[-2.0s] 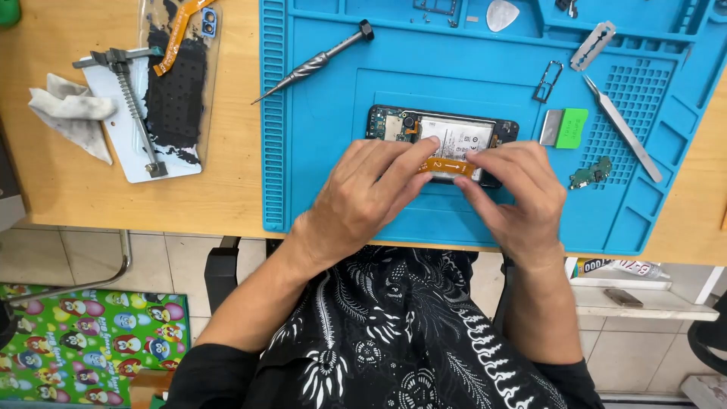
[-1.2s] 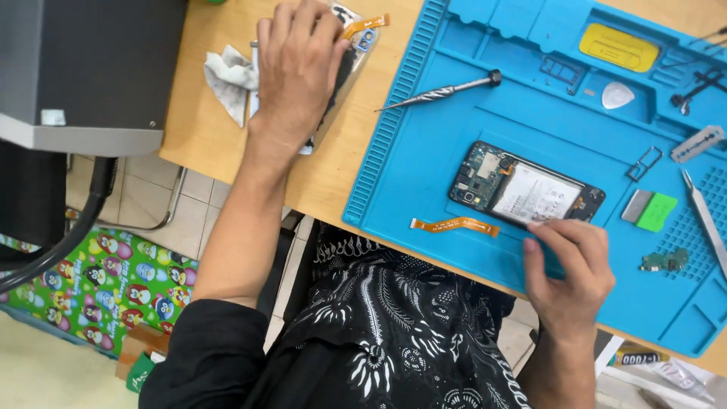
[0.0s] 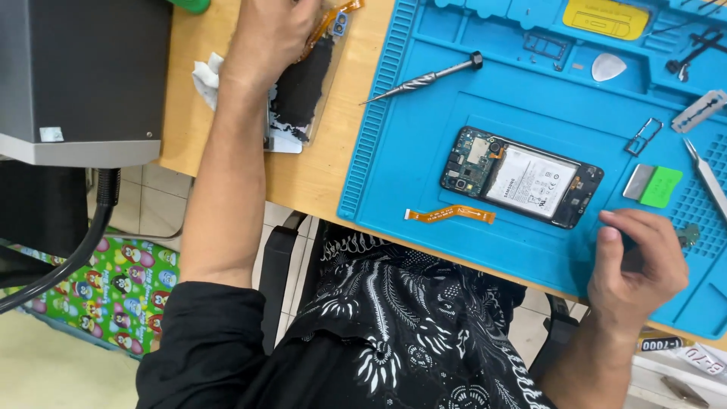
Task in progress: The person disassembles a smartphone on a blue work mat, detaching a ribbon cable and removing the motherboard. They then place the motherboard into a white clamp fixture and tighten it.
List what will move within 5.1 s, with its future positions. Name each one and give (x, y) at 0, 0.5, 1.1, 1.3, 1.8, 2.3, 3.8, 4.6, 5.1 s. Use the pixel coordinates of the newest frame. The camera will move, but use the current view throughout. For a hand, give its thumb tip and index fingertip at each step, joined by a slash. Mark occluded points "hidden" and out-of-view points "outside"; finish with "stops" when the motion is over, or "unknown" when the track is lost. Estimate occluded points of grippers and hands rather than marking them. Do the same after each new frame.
orange ribbon cable: (326, 23) (326, 23) (326, 23) (326, 23) (337, 64) (424, 124) (565, 177) (521, 151) (521, 151)
clear phone back cover with black patch: (304, 77) (304, 77) (288, 71) (312, 87) (331, 104) stops
white clamp fixture: (279, 136) (279, 136) (250, 88) (238, 89) (228, 91) stops
right hand: (609, 220)/(604, 217) (598, 219)/(594, 215) (306, 178)/(288, 125) (319, 192)/(311, 145) (400, 240)/(396, 209) (476, 254)/(479, 239) (569, 218)/(593, 194) (573, 220)/(590, 200) (573, 221)/(583, 204)

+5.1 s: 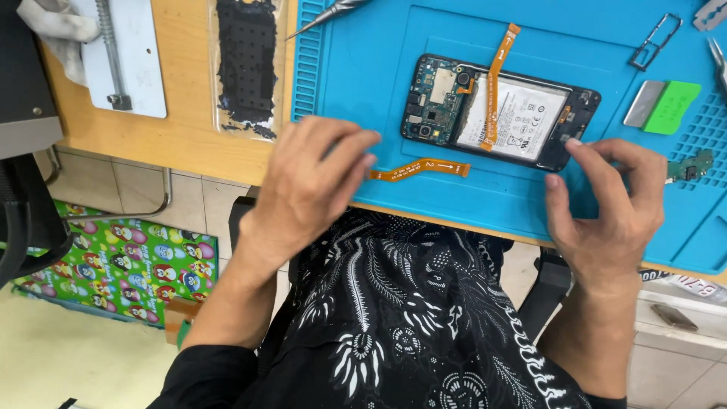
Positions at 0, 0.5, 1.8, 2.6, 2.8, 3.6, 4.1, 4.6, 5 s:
orange ribbon cable: (418, 167) (407, 183) (519, 143) (542, 110) (545, 108) (526, 110) (559, 101) (546, 105) (360, 132)
orange ribbon cable: (494, 84) (484, 54) (427, 43) stops
left hand: (373, 154)/(370, 133) (392, 181)/(386, 182) (510, 131)/(521, 135) (529, 123)/(544, 109) (532, 126)/(544, 107) (529, 129)/(549, 108) (524, 111)/(548, 99) (519, 113)/(535, 108) (352, 132)/(357, 107)
right hand: (558, 165)/(569, 144) (483, 97)/(508, 77) (613, 157)/(615, 140) (556, 154)/(564, 121) (552, 154)/(563, 117) (554, 155)/(561, 121) (558, 150)/(562, 117) (562, 155)/(565, 125) (576, 148)/(584, 124)

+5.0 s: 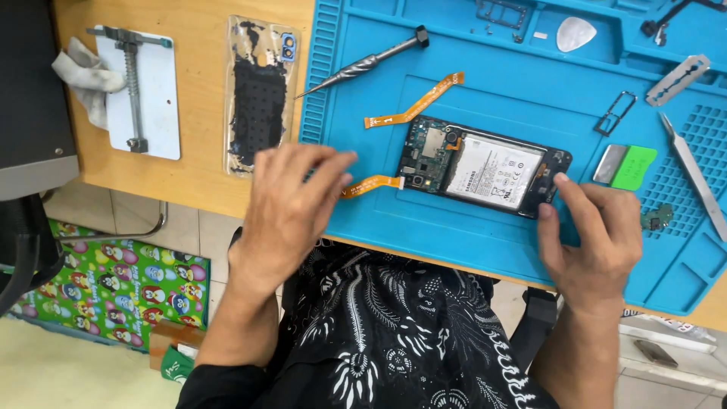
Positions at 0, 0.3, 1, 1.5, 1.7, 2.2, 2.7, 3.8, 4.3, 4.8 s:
opened smartphone: (485, 167) (485, 167) (485, 167) (481, 167) (500, 185) (486, 202) (481, 192) (480, 191) (478, 197) (473, 227)
left hand: (353, 180)/(358, 160) (382, 140)/(382, 119) (416, 62)/(446, 74) (542, 194)/(534, 193) (530, 257)/(538, 249) (523, 246)/(527, 246) (549, 212)/(558, 187) (532, 203)/(549, 185) (539, 209)/(551, 201) (523, 248)/(528, 242)
right hand: (554, 199)/(560, 179) (563, 196)/(567, 179) (568, 200)/(570, 182) (504, 214)/(569, 150) (506, 213)/(574, 177) (511, 222)/(545, 204) (527, 222)/(535, 192) (525, 216)/(532, 189) (523, 221)/(532, 199) (513, 246)/(518, 237)

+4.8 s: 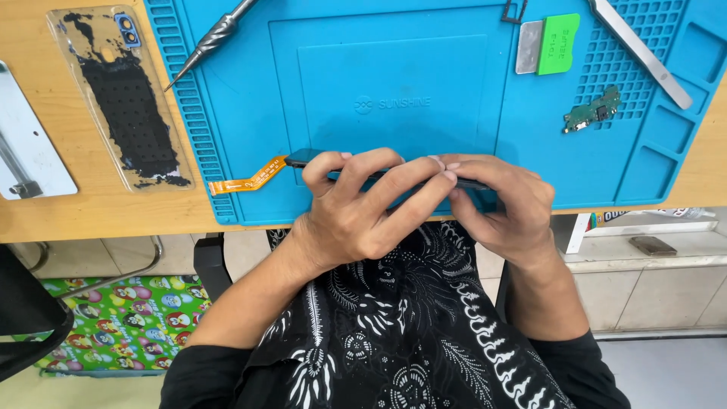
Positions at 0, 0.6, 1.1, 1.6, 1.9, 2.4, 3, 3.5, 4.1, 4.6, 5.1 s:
orange ribbon cable: hidden hidden hidden (433, 151) (387, 114) stops
opened smartphone: (392, 174) (392, 175) (392, 171) (401, 127) (374, 96) (369, 104) stops
small green circuit board: (592, 110) (592, 110) (592, 110) (592, 110) (592, 110) (592, 110) (592, 110) (592, 110) (579, 125) (562, 135) (547, 144)
left hand: (432, 183)/(444, 174) (434, 180)/(444, 174) (432, 173)/(445, 169) (419, 162)/(457, 101) (402, 151)/(405, 49) (304, 105)/(302, 54) (263, 138)/(260, 80) (296, 212)/(286, 168) (300, 204)/(296, 171) outside outside
right hand: (451, 182)/(451, 170) (454, 179)/(450, 172) (454, 177)/(454, 169) (462, 141)/(473, 103) (510, 135)/(519, 102) (482, 135)/(480, 117) (469, 203)/(459, 193) (524, 379)/(506, 334) (599, 129)/(595, 110) (451, 84)/(457, 59) outside

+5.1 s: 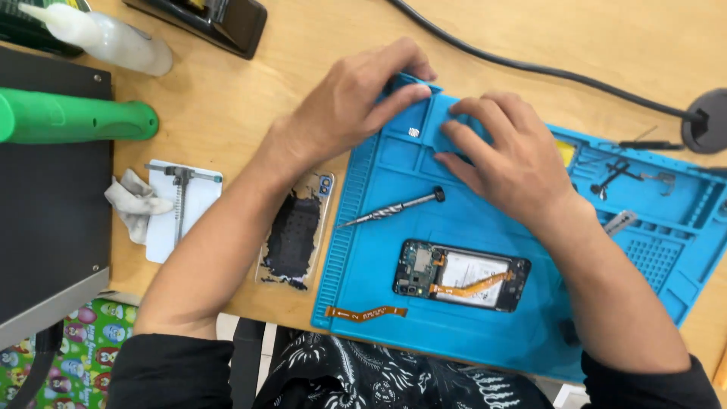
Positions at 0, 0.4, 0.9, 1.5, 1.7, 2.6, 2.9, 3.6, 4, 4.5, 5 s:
blue silicone compartment lid: (416, 83) (425, 72) (420, 89) (423, 107) (416, 108) (412, 123) (402, 109) stops
blue silicone compartment lid: (448, 123) (470, 94) (454, 105) (462, 110) (461, 112) (450, 124) (444, 121) stops
blue silicone compartment lid: hidden hidden hidden (502, 110) (509, 118) (497, 109) (492, 113) (484, 131) stops
left hand: (424, 85)/(419, 77) (419, 77)/(426, 64) (415, 93)/(420, 74) (444, 108)/(447, 90) (443, 103)/(445, 92) (452, 122)/(443, 101) (451, 118)/(455, 105) (439, 170)/(471, 123) (435, 199)/(471, 133) (430, 198)/(467, 142) (435, 175)/(449, 107)
right hand: (434, 146)/(454, 128) (492, 90)/(493, 89) (471, 109)/(479, 105) (518, 101)/(512, 106) (535, 104)/(523, 112) (522, 100)/(511, 101) (517, 114)/(504, 105) (449, 214)/(470, 134) (441, 214)/(469, 134) (440, 232)/(471, 146) (440, 215)/(466, 132)

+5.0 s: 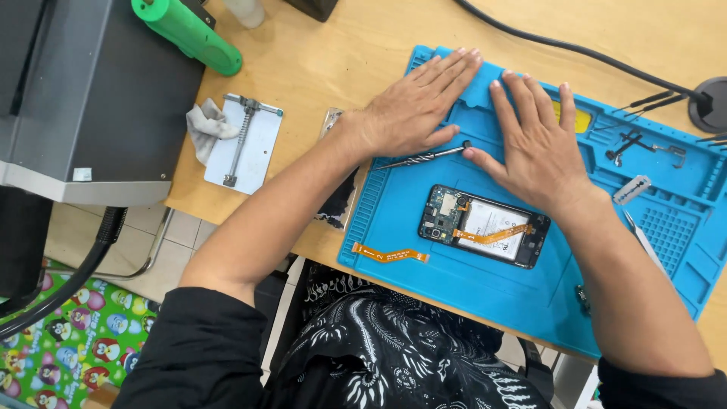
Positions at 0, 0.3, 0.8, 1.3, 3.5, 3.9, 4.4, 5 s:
orange ribbon cable: (391, 256) (391, 256) (391, 256) (391, 256) (378, 268) (390, 263) (382, 266) (397, 281)
left hand: (463, 131)/(480, 64) (444, 128)/(464, 69) (430, 136)/(454, 83) (448, 115)/(467, 78) (363, 264)/(362, 264) (356, 260)/(376, 255) (374, 269)/(364, 264) (384, 266)/(385, 269)
right hand: (467, 154)/(493, 85) (465, 161)/(496, 86) (478, 172)/(511, 102) (465, 146)/(499, 80) (589, 295)/(601, 285) (582, 293)/(593, 284) (581, 291)/(591, 283) (592, 290)/(602, 281)

